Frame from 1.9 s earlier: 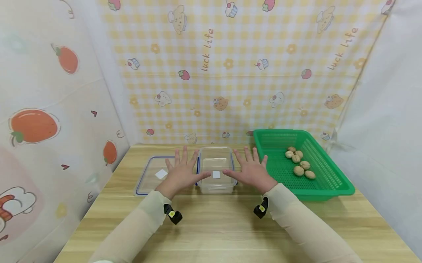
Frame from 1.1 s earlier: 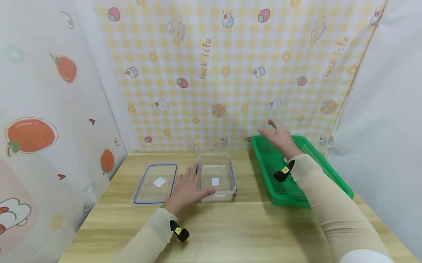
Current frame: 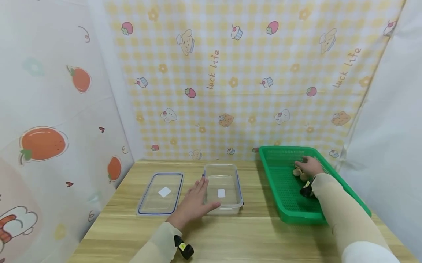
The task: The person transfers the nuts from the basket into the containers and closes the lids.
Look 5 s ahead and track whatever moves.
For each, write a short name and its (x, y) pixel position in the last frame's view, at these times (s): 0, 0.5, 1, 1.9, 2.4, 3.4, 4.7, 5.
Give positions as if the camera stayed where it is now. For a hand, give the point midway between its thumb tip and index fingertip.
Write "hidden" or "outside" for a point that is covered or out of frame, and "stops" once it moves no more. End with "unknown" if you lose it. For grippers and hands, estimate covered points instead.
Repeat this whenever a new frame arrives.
brown walnut: hidden hidden hidden (275, 149) (255, 149) (222, 162) (214, 175) (214, 177)
right hand: (298, 160) (294, 165) (293, 164) (272, 147) (252, 147) (217, 161) (210, 175) (210, 172)

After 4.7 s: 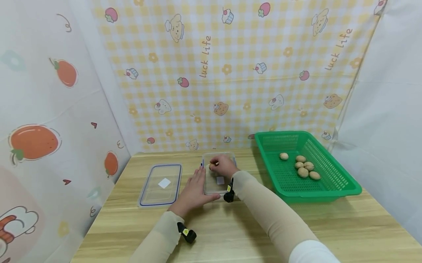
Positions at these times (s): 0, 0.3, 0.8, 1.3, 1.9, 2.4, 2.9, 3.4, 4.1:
pale walnut: (284, 156) (284, 156) (284, 156) (284, 156) (284, 156) (284, 156) (284, 156) (279, 156) (277, 150)
right hand: (208, 166) (207, 164) (211, 153) (235, 136) (268, 133) (275, 145) (278, 151) (279, 156) (276, 151)

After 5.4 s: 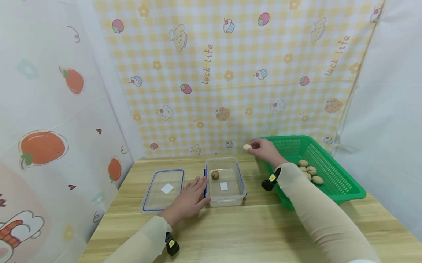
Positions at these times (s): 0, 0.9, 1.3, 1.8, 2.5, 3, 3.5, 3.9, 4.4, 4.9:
pale walnut: (247, 148) (216, 170) (214, 175) (215, 180) stops
right hand: (246, 148) (214, 171) (212, 178) (211, 178) (231, 142) (269, 133) (289, 139) (299, 147) (303, 155) (299, 161)

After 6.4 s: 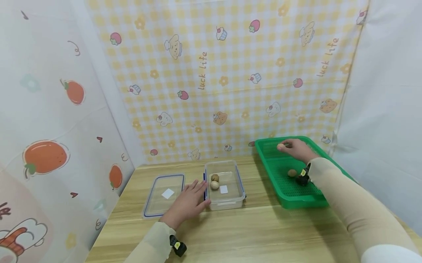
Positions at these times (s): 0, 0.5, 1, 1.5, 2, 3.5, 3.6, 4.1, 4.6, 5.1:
tan walnut: (281, 148) (270, 146) (254, 144) (236, 150) (223, 163) hidden hidden (214, 197) stops
right hand: (278, 146) (266, 144) (250, 142) (232, 148) (219, 162) (210, 171) (212, 166) (244, 140) (277, 141) (296, 146)

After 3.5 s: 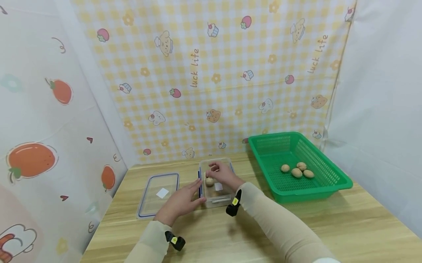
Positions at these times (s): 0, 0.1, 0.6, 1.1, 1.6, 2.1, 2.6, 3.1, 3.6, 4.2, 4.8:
tan walnut: (301, 166) (301, 166) (301, 166) (301, 166) (301, 166) (301, 166) (301, 166) (296, 165) (284, 154) (264, 150) (242, 152)
right hand: (204, 169) (206, 164) (237, 137) (270, 137) (289, 142) (296, 150) (296, 162) (294, 165) (280, 153) (261, 148) (238, 150)

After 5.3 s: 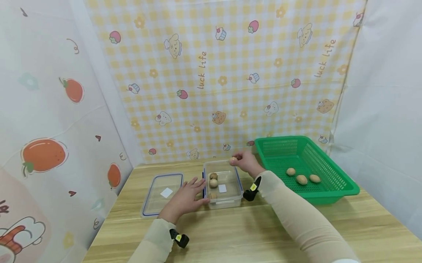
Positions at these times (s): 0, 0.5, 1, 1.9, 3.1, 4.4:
tan walnut: (233, 161) (228, 167) (221, 172) stops
tan walnut: (291, 172) (291, 172) (291, 172) hidden (290, 171) (273, 156)
right hand: (229, 160) (224, 166) (225, 164) (261, 142) (287, 169) (271, 156)

